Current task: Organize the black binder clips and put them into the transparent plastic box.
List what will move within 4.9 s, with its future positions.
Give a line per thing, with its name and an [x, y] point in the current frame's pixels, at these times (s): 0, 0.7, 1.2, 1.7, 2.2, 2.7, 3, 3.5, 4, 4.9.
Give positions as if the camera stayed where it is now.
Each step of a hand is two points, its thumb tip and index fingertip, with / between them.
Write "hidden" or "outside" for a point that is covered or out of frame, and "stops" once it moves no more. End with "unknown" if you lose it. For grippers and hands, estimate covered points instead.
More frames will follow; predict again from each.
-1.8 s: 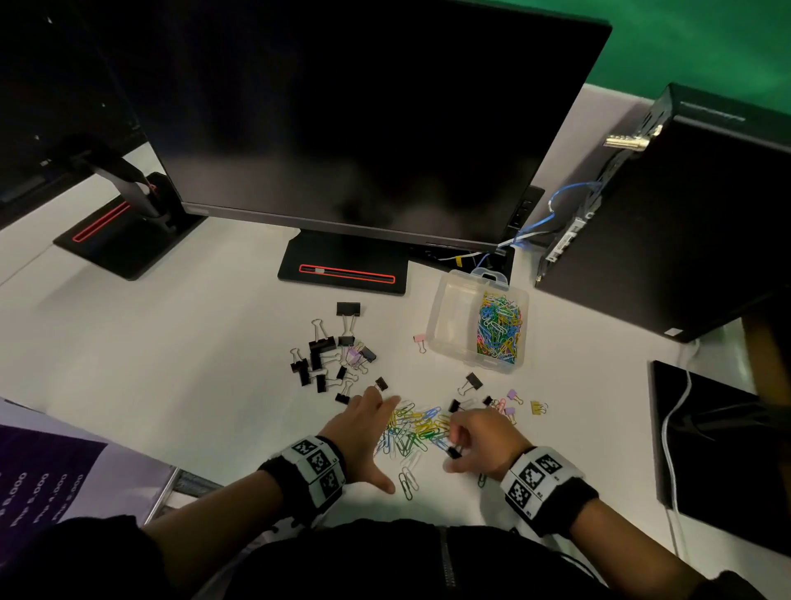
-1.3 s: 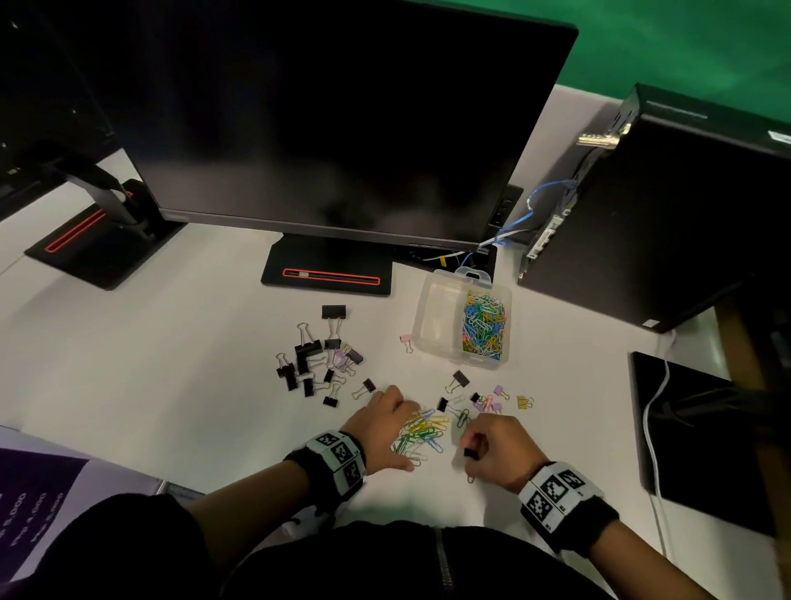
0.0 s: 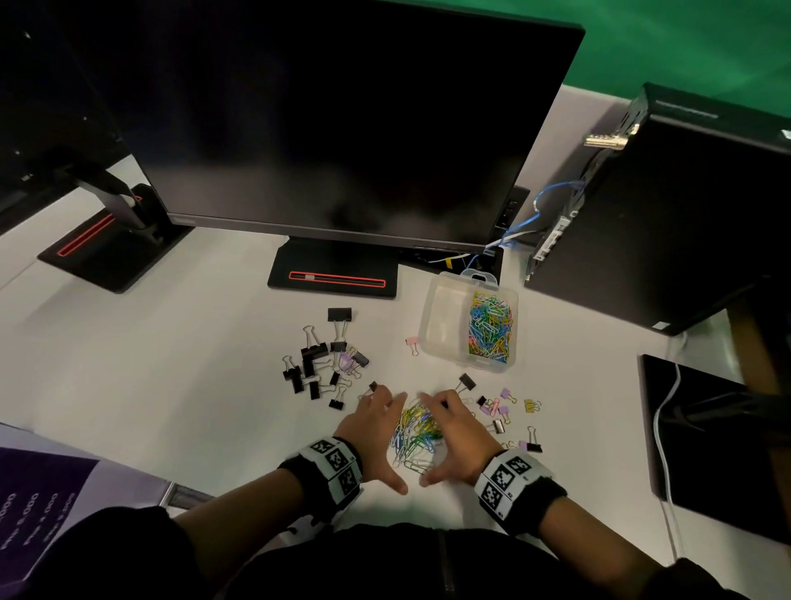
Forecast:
bunch of colored paper clips: [417, 433] [420, 426] [485, 371] [485, 322] [494, 331] [494, 331] [494, 331] hidden hidden hidden
small black binder clip: [447, 404] [447, 404] [447, 404] [447, 404] [447, 404] [447, 404] [447, 404] [437, 401] [422, 374] hidden
left hand: [408, 491]/[404, 392] [392, 420]/[402, 414] [408, 408]/[409, 406] [452, 358]/[453, 356] [486, 318]/[489, 315] [466, 349]/[481, 345] [446, 398]/[458, 386] [443, 407]/[444, 394] [433, 374]/[429, 368] [448, 414]/[468, 396]
right hand: [417, 482]/[420, 389] [423, 428]/[423, 418] [475, 379]/[472, 376] [501, 324]/[480, 312] [523, 337]/[513, 321] [494, 412]/[493, 408] [495, 437]/[487, 413] [525, 431]/[527, 418] [525, 419]/[515, 406] [491, 456]/[493, 439]

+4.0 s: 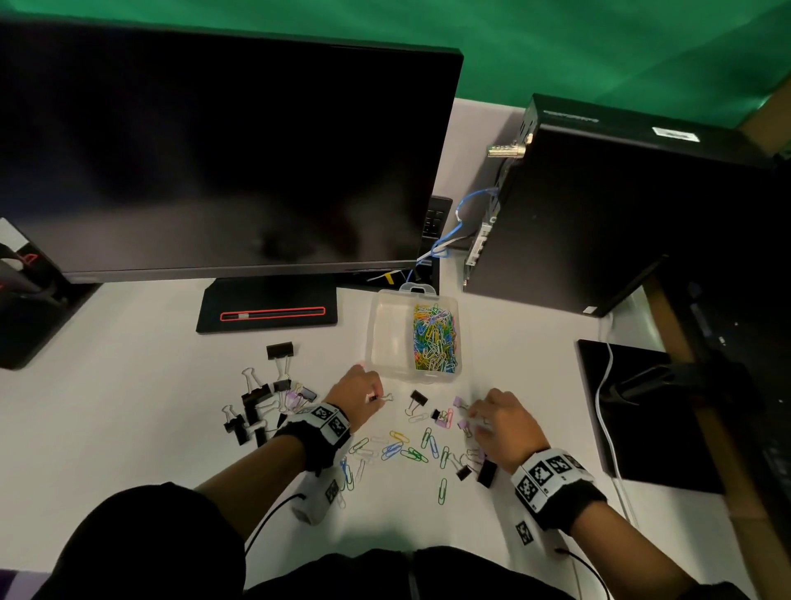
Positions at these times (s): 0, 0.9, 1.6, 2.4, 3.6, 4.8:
small bunch of colored paper clips: [412, 450] [412, 450] [435, 462] [376, 458] [367, 450] [435, 341]
left hand: [384, 397]/[379, 391] [404, 435]/[421, 413] [408, 459]/[447, 447] [357, 492]/[376, 413] [365, 460]/[365, 433] [347, 437]/[364, 428]
right hand: [479, 425]/[468, 413] [451, 471]/[451, 452] [463, 463]/[450, 460] [411, 465]/[405, 437] [363, 470]/[368, 439] [432, 383]/[419, 368]

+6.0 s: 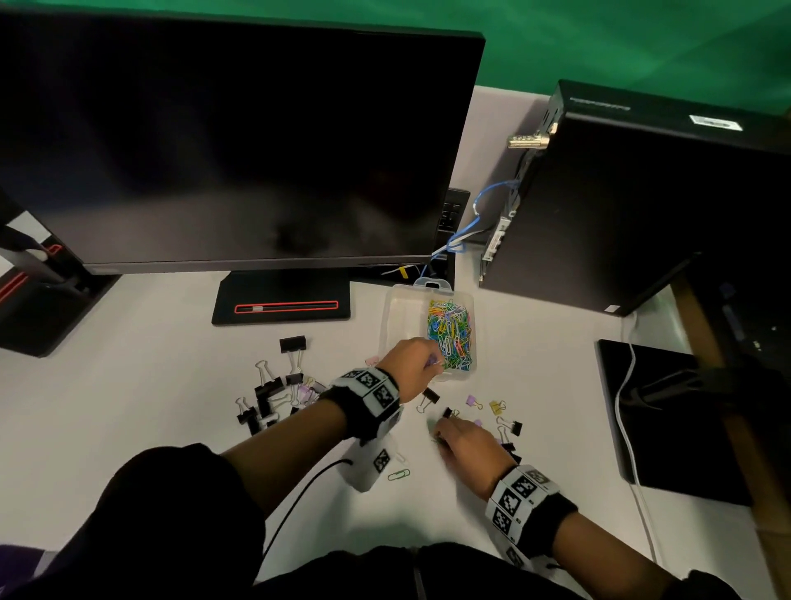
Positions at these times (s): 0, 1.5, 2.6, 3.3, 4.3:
left hand: [439, 362]/[435, 362] [403, 490]/[401, 450] [390, 461]/[381, 462] [329, 430]/[333, 427] [356, 437]/[359, 437]
right hand: [446, 441]/[442, 439] [460, 400]/[451, 400] [446, 465]/[442, 466] [380, 450]/[373, 448] [432, 436]/[419, 430]

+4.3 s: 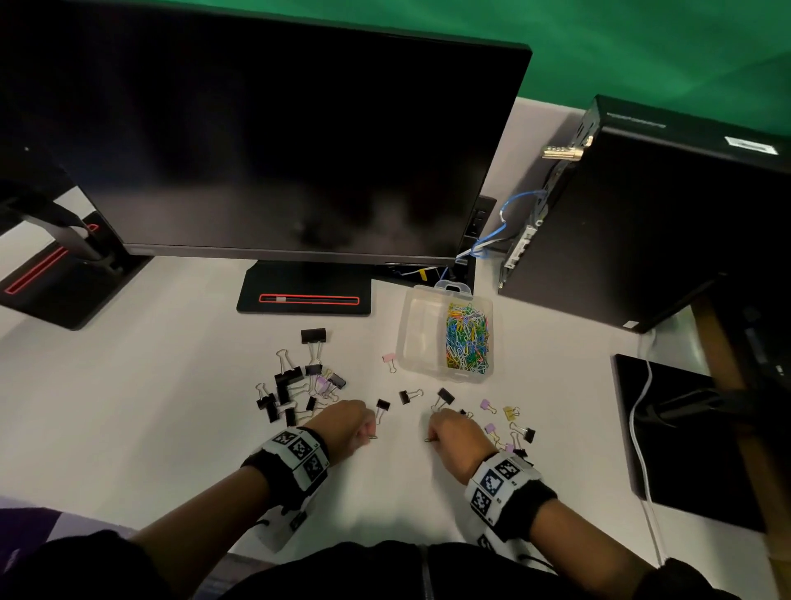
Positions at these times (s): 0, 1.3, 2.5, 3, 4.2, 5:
bunch of black binder clips: [284, 391] [284, 391] [284, 391] [284, 391] [281, 381] [269, 382]
left hand: [371, 431]/[373, 431] [453, 435]/[455, 425] [480, 349]/[487, 350] [347, 385]/[367, 364] [291, 391]/[283, 358] [273, 394]/[272, 375]
right hand: [446, 436]/[432, 429] [493, 393]/[487, 389] [505, 443]/[503, 408] [455, 458]/[467, 400] [345, 391]/[331, 368] [349, 359]/[308, 325]

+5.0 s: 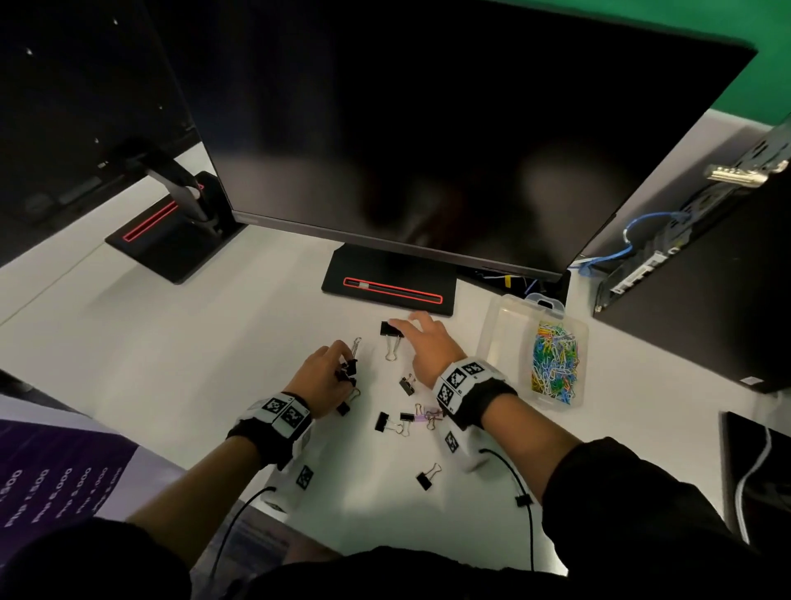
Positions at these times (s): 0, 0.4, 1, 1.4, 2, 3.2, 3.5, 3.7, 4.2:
large black binder clip: [391, 330] [404, 343] [419, 375] [425, 382] [516, 338] hidden hidden hidden hidden
bunch of black binder clips: [346, 369] [327, 363] [342, 387] [363, 387] [386, 383] [522, 330] [521, 344] [512, 344] [512, 344]
bunch of black and purple binder clips: hidden hidden hidden hidden [546, 459] [546, 459] [546, 459] [546, 459] [520, 452]
left hand: [350, 382]/[350, 362] [344, 356]/[335, 361] [361, 421]/[367, 341] [358, 390]/[374, 377] [377, 387]/[389, 377] [530, 335]/[530, 324] [524, 319]/[526, 303] [495, 328]/[507, 318] [472, 393]/[472, 351]
right hand: [428, 361]/[391, 318] [416, 352]/[392, 334] [398, 402]/[415, 373] [430, 388]/[417, 377] [512, 353]/[506, 333] [602, 366]/[588, 353] [617, 426]/[604, 412] [595, 467]/[579, 438] [539, 459]/[516, 420]

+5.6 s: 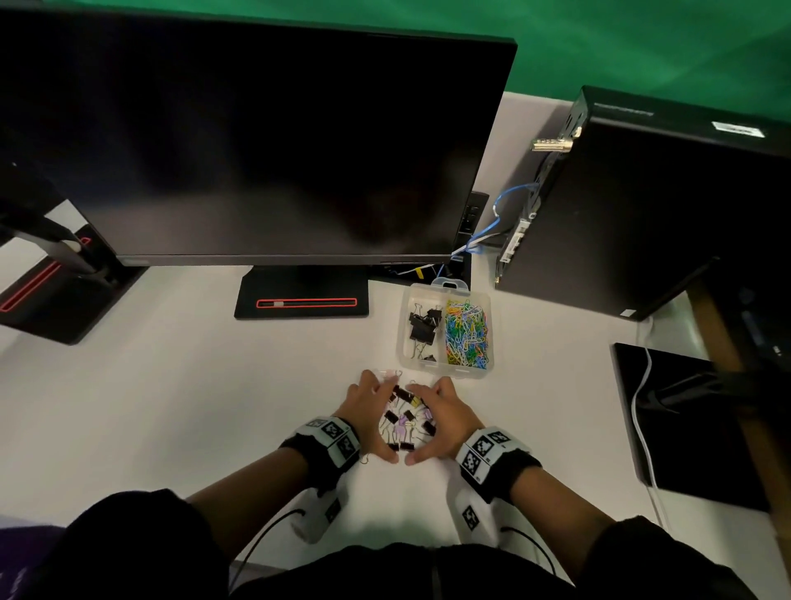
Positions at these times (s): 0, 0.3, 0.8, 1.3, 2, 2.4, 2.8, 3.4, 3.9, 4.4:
bunch of black and purple binder clips: [407, 421] [405, 416] [422, 405] [443, 317] [422, 336] stops
small bunch of mixed binder clips: hidden hidden [396, 426] [396, 426] [396, 426] [396, 426] [394, 424] [398, 417] [397, 412] [384, 410]
left hand: [401, 461]/[395, 379] [403, 441]/[397, 397] [380, 408]/[386, 405] [383, 371]/[388, 376] [430, 300]/[435, 300] [382, 307]/[398, 297] [377, 363]/[398, 351] [394, 439]/[394, 394] [380, 420]/[383, 399] [380, 415]/[379, 402]
right hand: [405, 461]/[410, 383] [402, 444]/[400, 401] [427, 418]/[424, 420] [418, 318]/[433, 328] [470, 346]/[457, 344] [432, 400]/[417, 388] [414, 419]/[399, 403] [393, 443]/[391, 399] [405, 421]/[402, 412] [427, 374]/[432, 365]

